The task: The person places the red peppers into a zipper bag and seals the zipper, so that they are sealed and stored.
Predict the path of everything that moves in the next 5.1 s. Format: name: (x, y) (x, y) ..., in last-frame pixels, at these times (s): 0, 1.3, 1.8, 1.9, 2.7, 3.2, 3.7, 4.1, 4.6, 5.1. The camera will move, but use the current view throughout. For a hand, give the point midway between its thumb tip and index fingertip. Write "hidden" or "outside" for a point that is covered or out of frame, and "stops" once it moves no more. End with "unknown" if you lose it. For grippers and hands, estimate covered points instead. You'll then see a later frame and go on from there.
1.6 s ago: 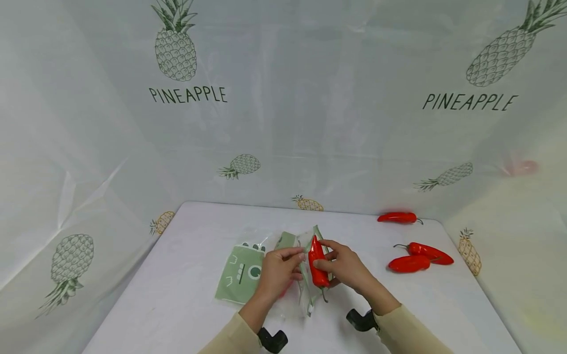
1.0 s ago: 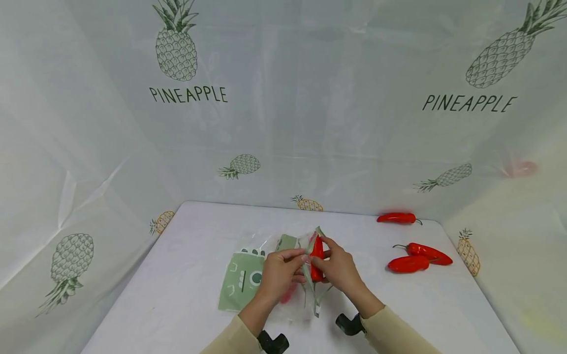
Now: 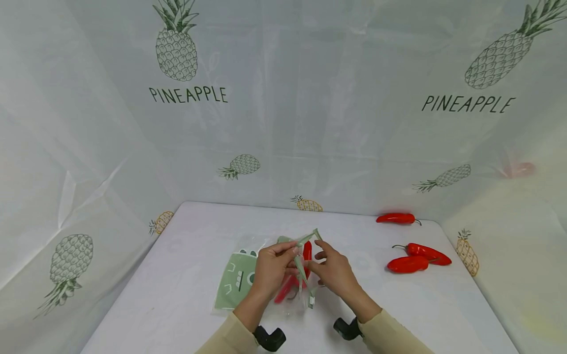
red pepper: (408, 265) (408, 265) (408, 265) (408, 265) (408, 265) (407, 264) (403, 264) (395, 263) (385, 261) (382, 253)
right hand: (311, 255) (331, 243) (359, 244) (366, 244) (414, 257) (417, 262) (418, 264) (408, 265) (395, 266) (387, 259)

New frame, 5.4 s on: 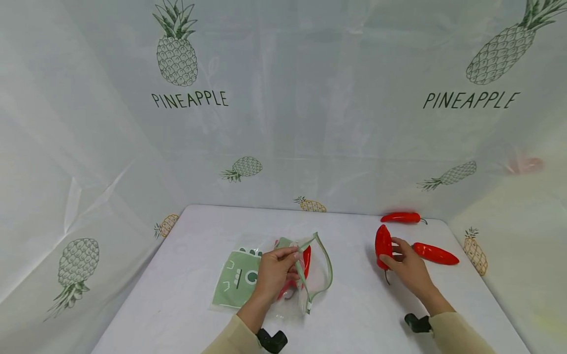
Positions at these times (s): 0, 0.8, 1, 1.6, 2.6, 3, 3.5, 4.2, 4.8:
red pepper: (384, 248) (366, 242) (361, 242) (342, 251) (318, 266) (313, 258) (309, 264) stops
left hand: (302, 254) (302, 253) (302, 253) (304, 251) (316, 260) (318, 261) (305, 249) stops
right hand: (390, 252) (375, 242) (370, 239) (347, 247) (320, 260) (316, 255) (310, 262) (318, 254) (338, 243)

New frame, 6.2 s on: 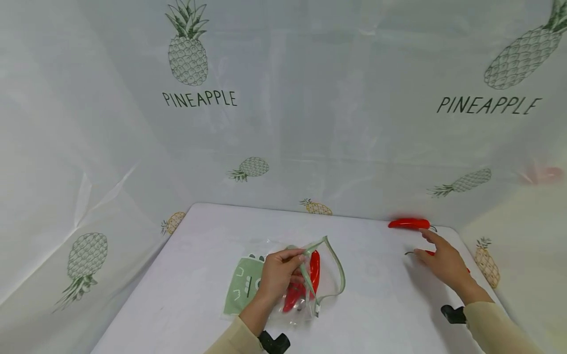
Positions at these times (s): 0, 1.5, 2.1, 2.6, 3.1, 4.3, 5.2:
red pepper: hidden (439, 260) (425, 261) (410, 255) (400, 251) (365, 261) (346, 279)
right hand: (424, 244) (443, 260) (430, 261) (417, 250) (405, 244) (369, 252) (345, 268)

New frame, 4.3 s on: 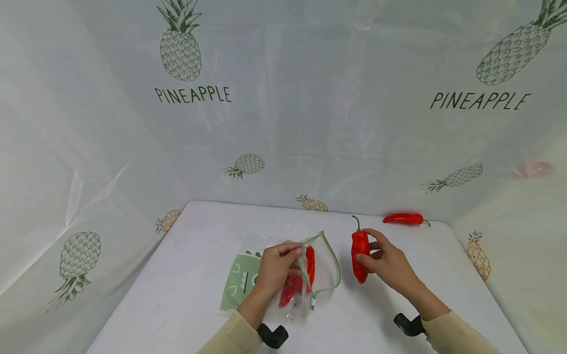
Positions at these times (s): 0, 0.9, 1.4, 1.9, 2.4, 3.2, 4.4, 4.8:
red pepper: (361, 256) (342, 274) (329, 283) (322, 273) (315, 268) (307, 268) stops
right hand: (364, 247) (341, 263) (326, 271) (321, 261) (314, 257) (311, 259) (342, 238) (365, 227)

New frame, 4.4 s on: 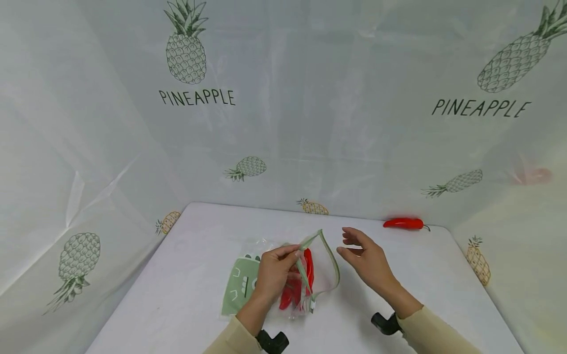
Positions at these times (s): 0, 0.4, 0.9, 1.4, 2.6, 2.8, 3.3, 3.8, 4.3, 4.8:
red pepper: (404, 224) (404, 224) (404, 224) (404, 224) (402, 221) (401, 221) (401, 229) (399, 230) (393, 225) (386, 229)
right hand: (343, 242) (366, 232) (387, 224) (403, 222) (410, 224) (409, 226) (414, 230) (409, 235) (399, 233) (391, 230)

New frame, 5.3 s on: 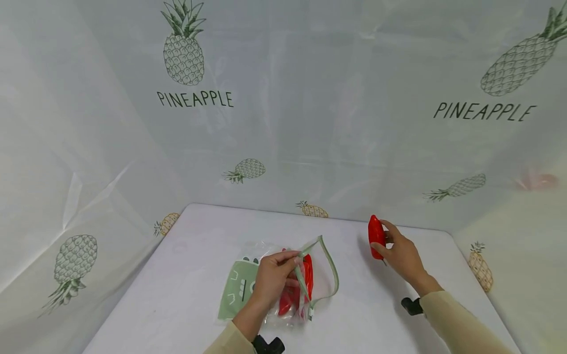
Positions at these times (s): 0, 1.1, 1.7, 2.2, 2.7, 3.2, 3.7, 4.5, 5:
red pepper: (377, 238) (356, 247) (339, 263) (328, 272) (321, 268) (318, 265) (319, 264) (311, 273) (311, 276)
left hand: (303, 259) (303, 260) (304, 260) (306, 260) (314, 267) (316, 269) (311, 266) (303, 256) (301, 259)
right hand: (382, 236) (361, 243) (339, 257) (327, 266) (322, 260) (321, 257) (327, 253) (312, 270) (334, 247)

